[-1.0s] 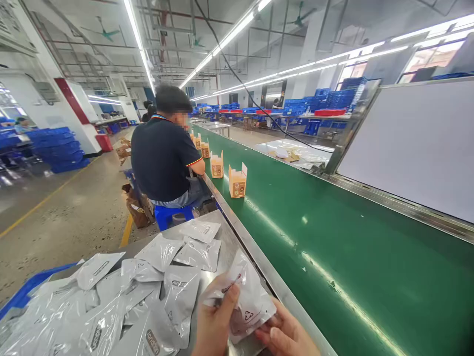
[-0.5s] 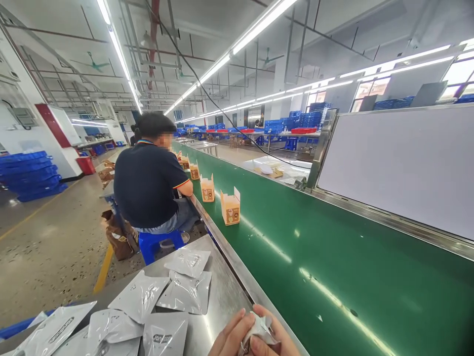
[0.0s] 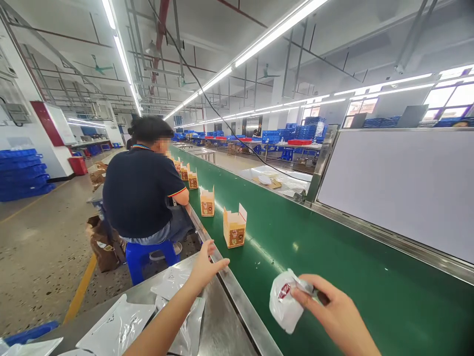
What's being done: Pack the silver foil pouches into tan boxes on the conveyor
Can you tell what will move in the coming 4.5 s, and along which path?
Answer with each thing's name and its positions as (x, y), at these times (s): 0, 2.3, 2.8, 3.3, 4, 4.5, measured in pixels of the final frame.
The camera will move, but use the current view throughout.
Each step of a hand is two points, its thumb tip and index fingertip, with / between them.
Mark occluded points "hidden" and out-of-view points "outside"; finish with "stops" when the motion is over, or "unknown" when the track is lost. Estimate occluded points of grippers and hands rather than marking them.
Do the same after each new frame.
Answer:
silver foil pouch: (170, 282) (177, 283) (264, 347) (246, 351) (256, 234) (276, 276)
tan cardboard box: (207, 203) (207, 203) (207, 203) (207, 203) (253, 256) (268, 282)
right hand: (292, 287)/(294, 292) (193, 272)/(199, 257) (272, 308)/(276, 315) outside/(250, 343) (265, 229)/(261, 230) (289, 268)/(289, 282)

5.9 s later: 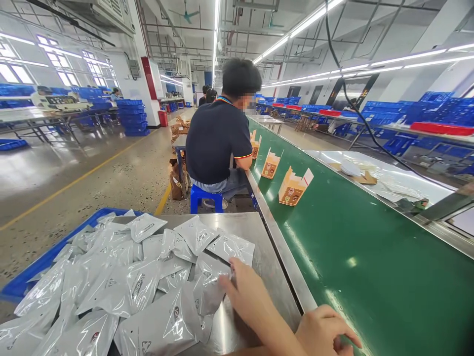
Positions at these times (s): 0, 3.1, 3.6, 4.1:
silver foil pouch: (232, 248) (232, 248) (230, 254) (292, 245)
left hand: (352, 355)/(369, 350) outside (370, 338)/(368, 344) (352, 325)/(347, 320)

